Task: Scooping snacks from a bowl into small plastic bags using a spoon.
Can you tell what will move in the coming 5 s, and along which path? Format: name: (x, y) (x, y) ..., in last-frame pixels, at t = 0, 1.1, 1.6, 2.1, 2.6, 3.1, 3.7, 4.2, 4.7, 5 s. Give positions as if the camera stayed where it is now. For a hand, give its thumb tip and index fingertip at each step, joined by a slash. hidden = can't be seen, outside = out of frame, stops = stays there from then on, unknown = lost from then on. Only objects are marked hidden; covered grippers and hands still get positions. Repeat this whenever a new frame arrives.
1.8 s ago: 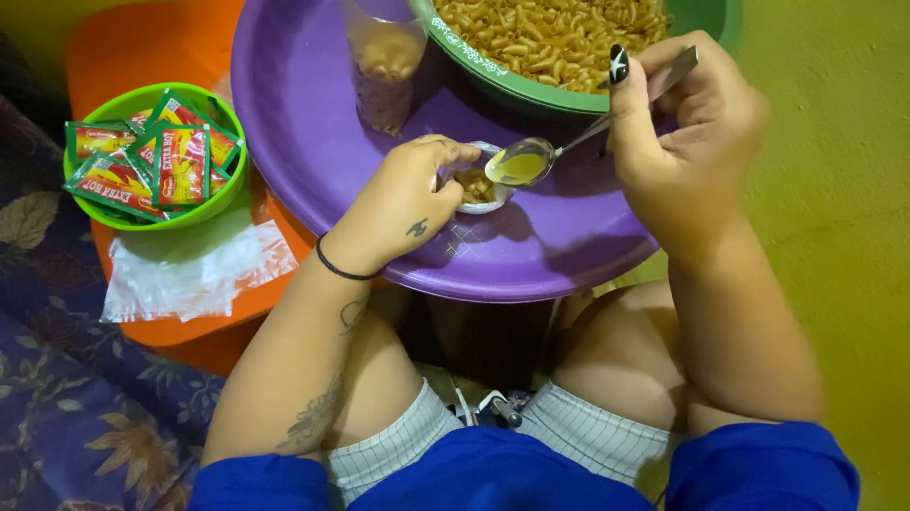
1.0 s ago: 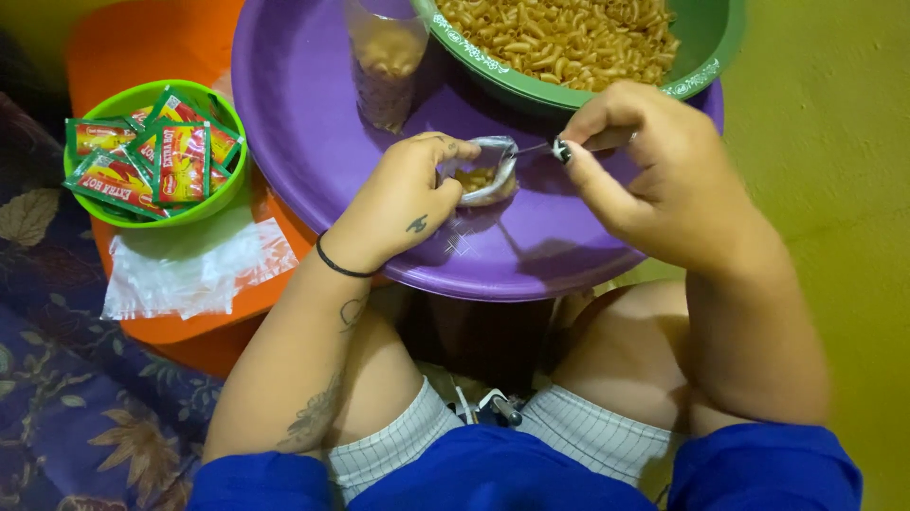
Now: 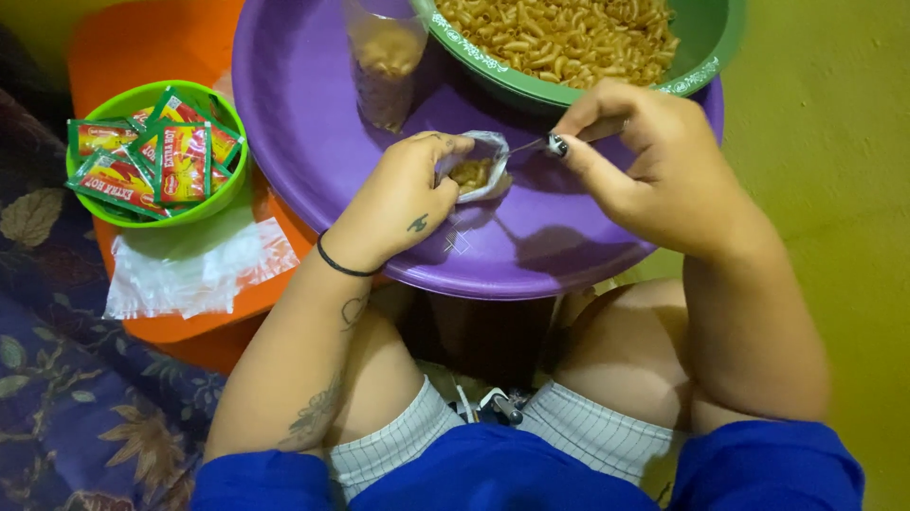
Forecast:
metal spoon: (540, 143) outside outside outside (673, 2) outside (669, 5) (567, 77) (547, 100) (563, 94)
small clear plastic snack bag: (476, 170) (504, 143) (504, 143) (504, 143) (502, 123) (491, 135) stops
right hand: (563, 144)/(563, 142) outside outside outside outside outside outside (602, 66)/(599, 72) (574, 91)/(573, 98) (589, 84)/(595, 86)

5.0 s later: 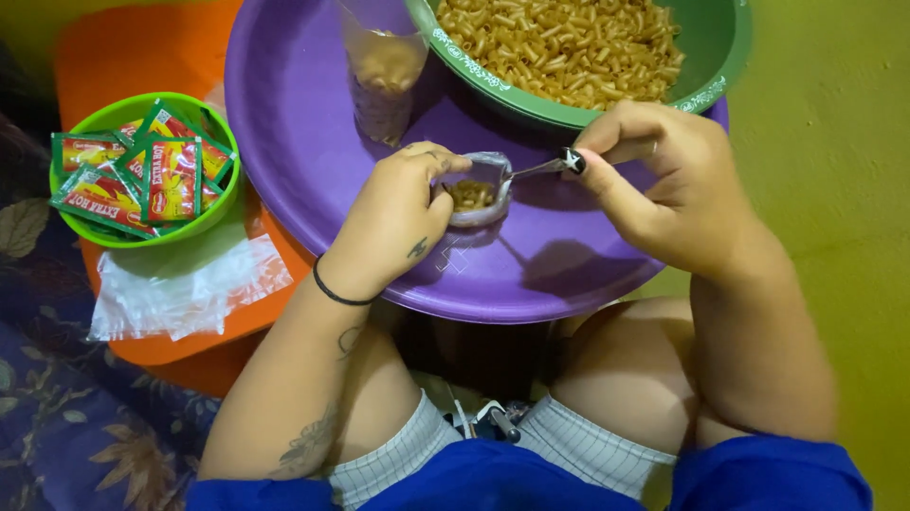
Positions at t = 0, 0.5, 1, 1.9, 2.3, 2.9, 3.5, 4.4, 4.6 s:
metal spoon: (547, 168) (549, 161) (533, 172) (542, 163) (659, 39) (645, 70) (643, 74) (573, 166) (567, 151)
left hand: (435, 199)/(469, 166) (427, 192)/(465, 163) (435, 201)/(475, 172) (428, 198)/(468, 171) (481, 215)/(474, 187) (488, 216)/(473, 201) (441, 203)/(485, 171) (456, 207)/(482, 178) (453, 202)/(481, 172)
right hand: (574, 159)/(580, 161) (576, 148)/(583, 154) (562, 157)/(563, 163) (568, 141)/(575, 156) (759, 21)/(721, 34) (706, 27)/(701, 41) (725, 12)/(725, 37) (615, 113)/(621, 131) (602, 133)/(602, 137)

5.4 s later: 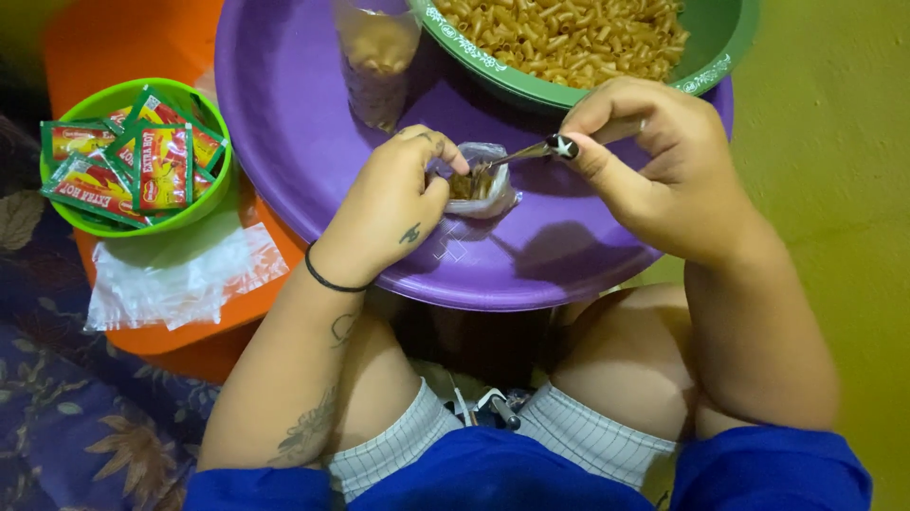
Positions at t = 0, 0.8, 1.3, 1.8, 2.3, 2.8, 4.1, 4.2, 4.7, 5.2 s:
metal spoon: (537, 150) (616, 72) (616, 55) (663, 52) (679, 46) (658, 64) (549, 137) (528, 153) (548, 134) (543, 145)
left hand: (429, 184)/(466, 180) (449, 188)/(463, 152) (455, 201)/(439, 108) (478, 212)/(445, 122) (480, 185)/(439, 120) (446, 182)/(462, 135) (450, 185)/(462, 138) (447, 184)/(462, 141) (436, 187)/(475, 168) (437, 188)/(480, 172)
right hand: (570, 134)/(576, 140) (670, 54)/(677, 58) (676, 11)/(675, 23) outside/(733, 9) outside/(757, 4) outside/(751, 19) (582, 123)/(590, 125) (556, 139)/(563, 135) (576, 118)/(594, 107) (570, 127)/(581, 124)

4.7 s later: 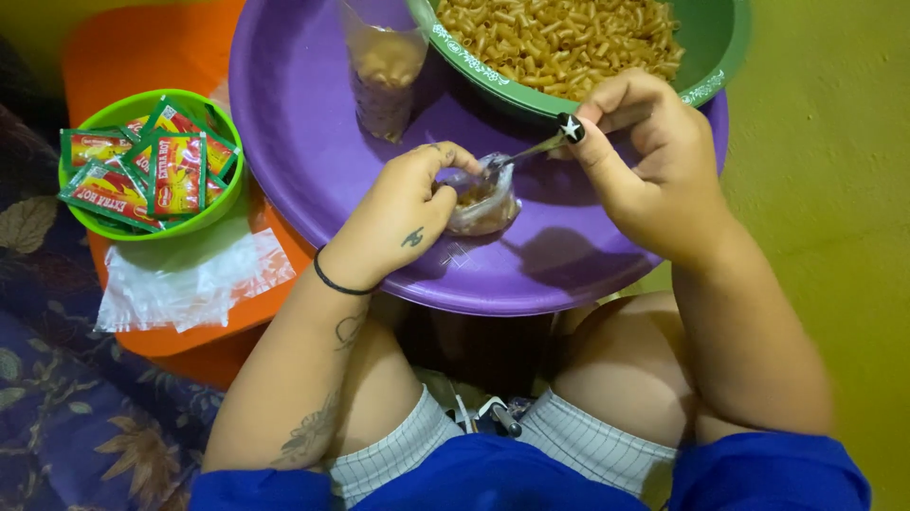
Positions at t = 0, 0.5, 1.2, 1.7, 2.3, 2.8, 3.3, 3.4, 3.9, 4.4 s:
metal spoon: (547, 145) (543, 156) (544, 152) (539, 160) (550, 156) (532, 170) (529, 168) (526, 169) (523, 191) (518, 181)
left hand: (439, 196)/(477, 178) (440, 197)/(482, 181) (438, 195)/(482, 167) (440, 195)/(480, 172) (473, 238)/(481, 164) (477, 235)/(476, 159) (470, 233)/(469, 158) (465, 234)/(468, 153) (480, 229)/(472, 156) (493, 233)/(472, 149)
right hand: (574, 130)/(591, 119) (568, 139)/(579, 136) (573, 134)/(582, 135) (568, 142)/(579, 146) (574, 144)/(587, 144) (542, 169)/(541, 164) (546, 156)/(545, 156) (538, 163)/(536, 164) (531, 183)/(534, 181) (528, 184)/(531, 179)

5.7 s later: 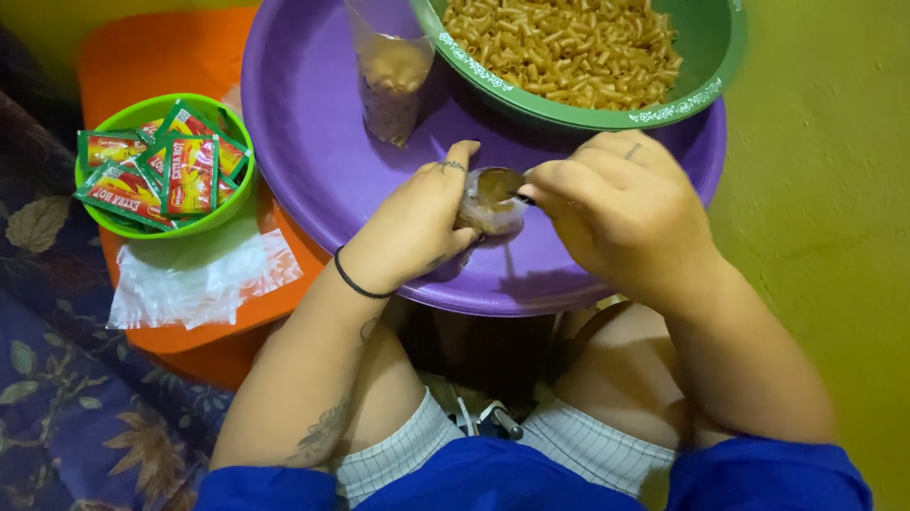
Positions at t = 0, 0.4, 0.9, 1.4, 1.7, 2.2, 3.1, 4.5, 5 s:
metal spoon: (525, 187) (531, 173) (521, 184) (547, 161) (550, 161) (537, 180) (523, 188) (522, 193) (513, 200)
left hand: (473, 231)/(476, 147) (468, 231)/(477, 149) (465, 236)/(479, 139) (483, 233)/(484, 172) (481, 193)/(470, 168) (485, 236)/(486, 173) (475, 237)/(492, 171) (475, 239)/(484, 148) (470, 233)/(484, 150)
right hand: (535, 176)/(538, 182) (539, 171)/(548, 171) (535, 175)/(536, 173) (561, 153)/(566, 151) (563, 155)/(567, 155) (547, 167)/(553, 169) (533, 185)/(539, 186) (531, 193)/(531, 191) (519, 191)/(524, 189)

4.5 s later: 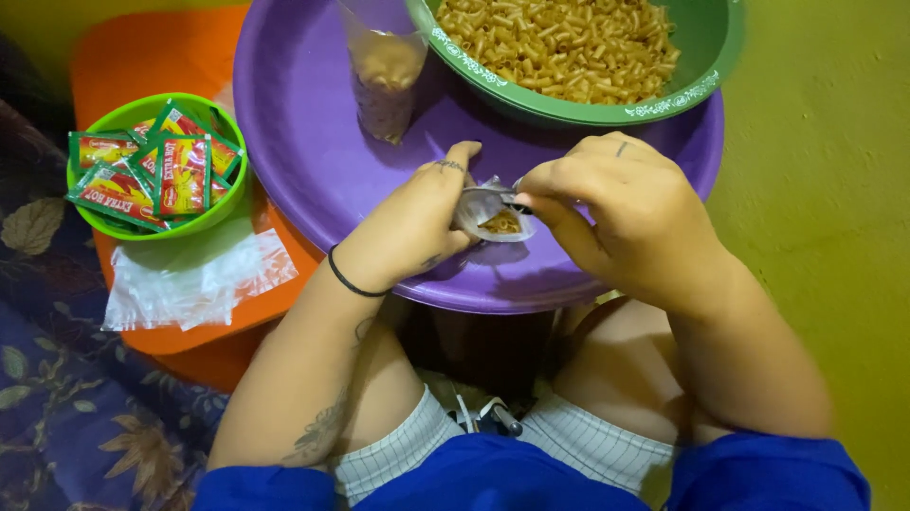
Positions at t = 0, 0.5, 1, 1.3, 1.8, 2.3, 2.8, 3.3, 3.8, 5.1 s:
metal spoon: (516, 192) (508, 198) (544, 175) (536, 171) (612, 131) (574, 142) (564, 146) (543, 148) (539, 134) (529, 166)
small clear plastic snack bag: (495, 214) (495, 212) (504, 205) (500, 200) (509, 185) (482, 186) (488, 194) (477, 190) (484, 183) (490, 200)
left hand: (471, 238)/(480, 147) (466, 232)/(480, 148) (488, 257)/(486, 142) (469, 225)/(474, 143) (483, 203)/(481, 199) (436, 183)/(444, 177) (478, 211)/(462, 193) (447, 182)/(452, 172) (499, 233)/(476, 155) (468, 220)/(478, 179)
right hand: (525, 192)/(525, 190) (513, 189)/(518, 188) (555, 168)/(558, 173) (545, 166)/(548, 166) (662, 101)/(664, 104) (602, 123)/(615, 124) (597, 129)/(603, 130) (571, 137)/(575, 138) (563, 127)/(570, 131) (541, 161)/(545, 160)

